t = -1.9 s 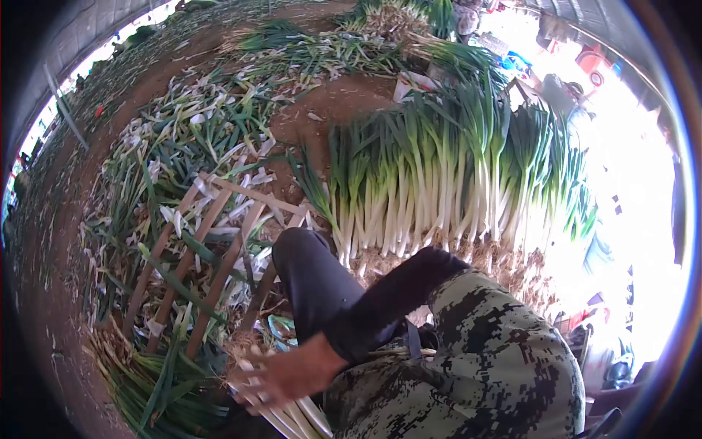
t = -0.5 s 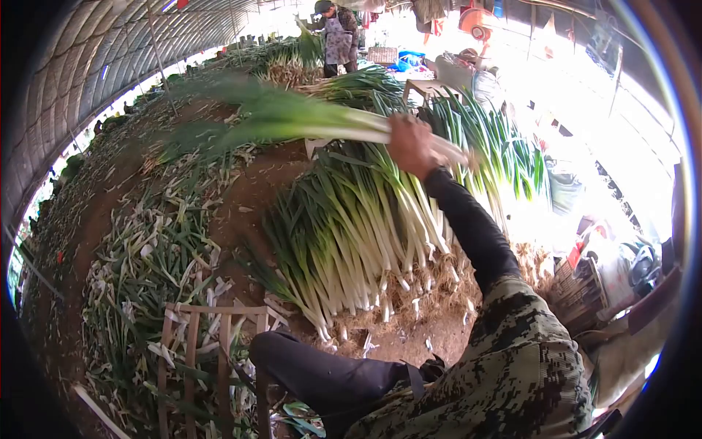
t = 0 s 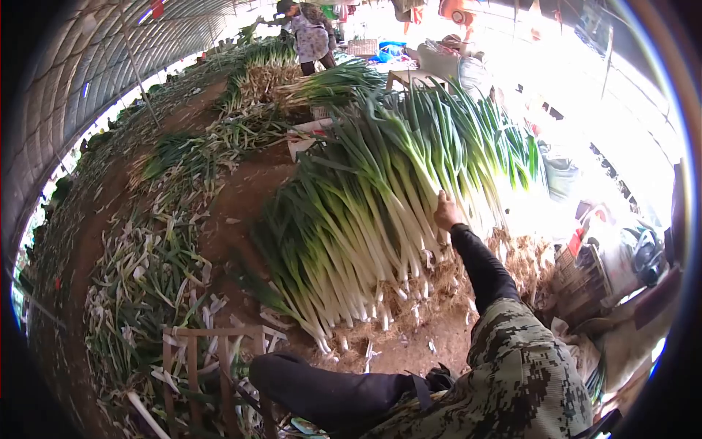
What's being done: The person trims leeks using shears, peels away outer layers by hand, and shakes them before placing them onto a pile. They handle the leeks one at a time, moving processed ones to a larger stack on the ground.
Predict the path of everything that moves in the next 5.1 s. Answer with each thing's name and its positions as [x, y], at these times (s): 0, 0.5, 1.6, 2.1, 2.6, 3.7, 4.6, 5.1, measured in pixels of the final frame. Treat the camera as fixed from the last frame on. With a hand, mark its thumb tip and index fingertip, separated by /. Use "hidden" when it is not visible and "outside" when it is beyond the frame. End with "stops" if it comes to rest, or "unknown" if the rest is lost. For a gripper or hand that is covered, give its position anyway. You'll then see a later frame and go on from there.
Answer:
bunch of peeled leeks: hidden [415, 185] [399, 199] hidden hidden hidden hidden hidden
single peeled leek: hidden [188, 412] [437, 131] hidden hidden hidden hidden hidden
loose green leek leaf: hidden hidden [265, 388] [265, 388] [239, 407] hidden hidden hidden
metal trimming tool with hose: hidden hidden hidden [250, 400] [250, 400] [250, 400] [252, 423] [253, 436]

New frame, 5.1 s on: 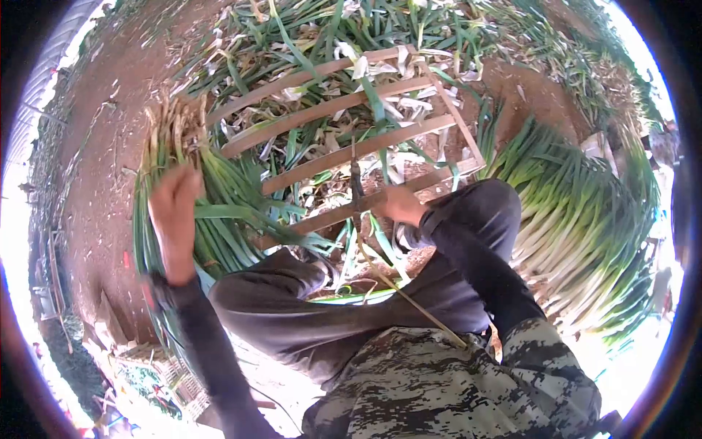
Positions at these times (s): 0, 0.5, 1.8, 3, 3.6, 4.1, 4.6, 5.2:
metal trimming tool with hose: [356, 184] [351, 186] [334, 215] [322, 239] [322, 243] [323, 241] [327, 240] [341, 234]
small bunch of unpeeled leeks: hidden hidden [195, 162] [235, 156] [243, 146] [255, 145] [237, 143] hidden
left hand: [183, 177]/[182, 168] [142, 291]/[147, 281] [260, 155]/[255, 163] [251, 163]/[242, 152] [254, 155]/[236, 152] [270, 160]/[245, 148] [252, 152]/[236, 144] unknown
right hand: [374, 206]/[388, 197] [337, 218]/[337, 222] [335, 239]/[335, 212] [337, 262]/[338, 232] [338, 261]/[334, 226] [335, 261]/[334, 227] [346, 259]/[340, 230] [355, 254]/[352, 238]

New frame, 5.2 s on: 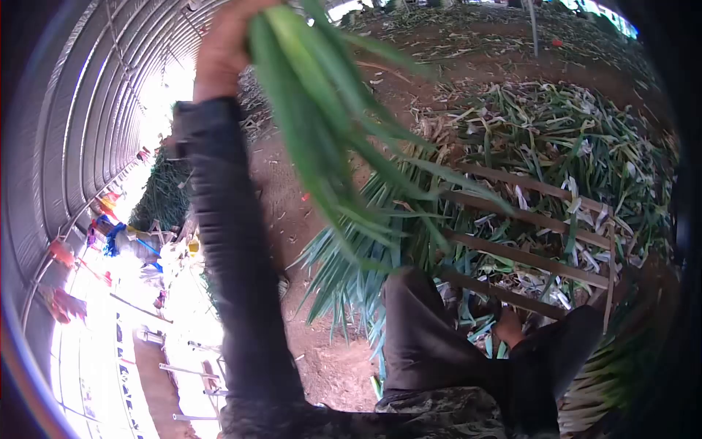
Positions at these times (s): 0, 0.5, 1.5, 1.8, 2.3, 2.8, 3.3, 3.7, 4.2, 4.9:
metal trimming tool with hose: [495, 308] [535, 296] [515, 326] [509, 322] [504, 278] [507, 253] [517, 238] [519, 255] [551, 289] [512, 321]
small bunch of unpeeled leeks: [291, 55] [429, 219] [489, 289] [487, 286] [487, 284] [491, 268] [495, 263] [496, 260] [506, 270] [479, 294]
long white-stemmed leek: hidden hidden hidden hidden hidden hidden hidden hidden [524, 290] [518, 318]
left hand: outside [429, 202]/[446, 189] [492, 273]/[494, 276] [489, 269]/[492, 273] [485, 274]/[477, 271] [495, 273]/[488, 260] [500, 272]/[492, 266] [498, 261]/[495, 260] [526, 295]/[525, 293] [491, 295]/[487, 288]
right hand: [497, 325]/[503, 313] [534, 314]/[532, 306] [505, 345]/[511, 337] [503, 341]/[510, 334] [500, 294]/[508, 292] [506, 266]/[513, 268] [512, 247]/[518, 248] [516, 267]/[522, 268] [540, 311]/[554, 299] [506, 345]/[516, 341]

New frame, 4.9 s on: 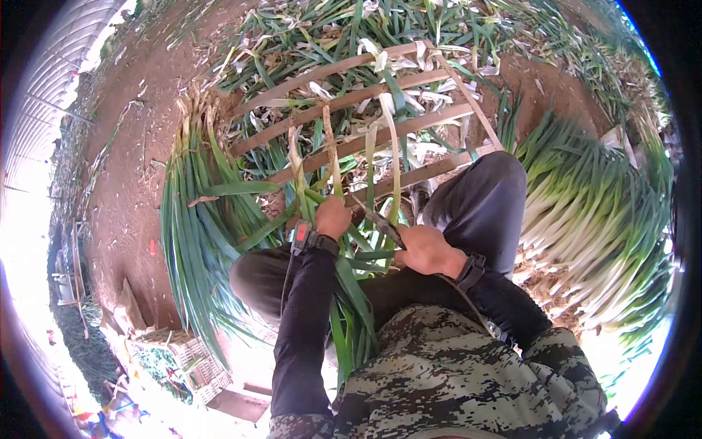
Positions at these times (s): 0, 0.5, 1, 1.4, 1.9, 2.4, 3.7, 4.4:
metal trimming tool with hose: [384, 226] [378, 231] [367, 230] [375, 230] [379, 237] [378, 229] [358, 155] [360, 170]
small bunch of unpeeled leeks: [329, 225] [328, 228] [325, 226] [330, 225] [339, 226] [339, 226] [335, 217] [329, 201]
left hand: [346, 210]/[337, 207] [339, 215]/[327, 219] [338, 206]/[330, 209] [343, 208]/[335, 209] [353, 210]/[344, 210] [353, 208]/[353, 207] [351, 208]/[353, 210] [339, 182]/[342, 182]
right hand: [399, 255]/[406, 240] [392, 257]/[399, 237] [382, 255]/[390, 240] [388, 256]/[396, 240] [393, 263]/[399, 247] [392, 257]/[399, 241] [363, 173]/[374, 165] [370, 193]/[376, 173]

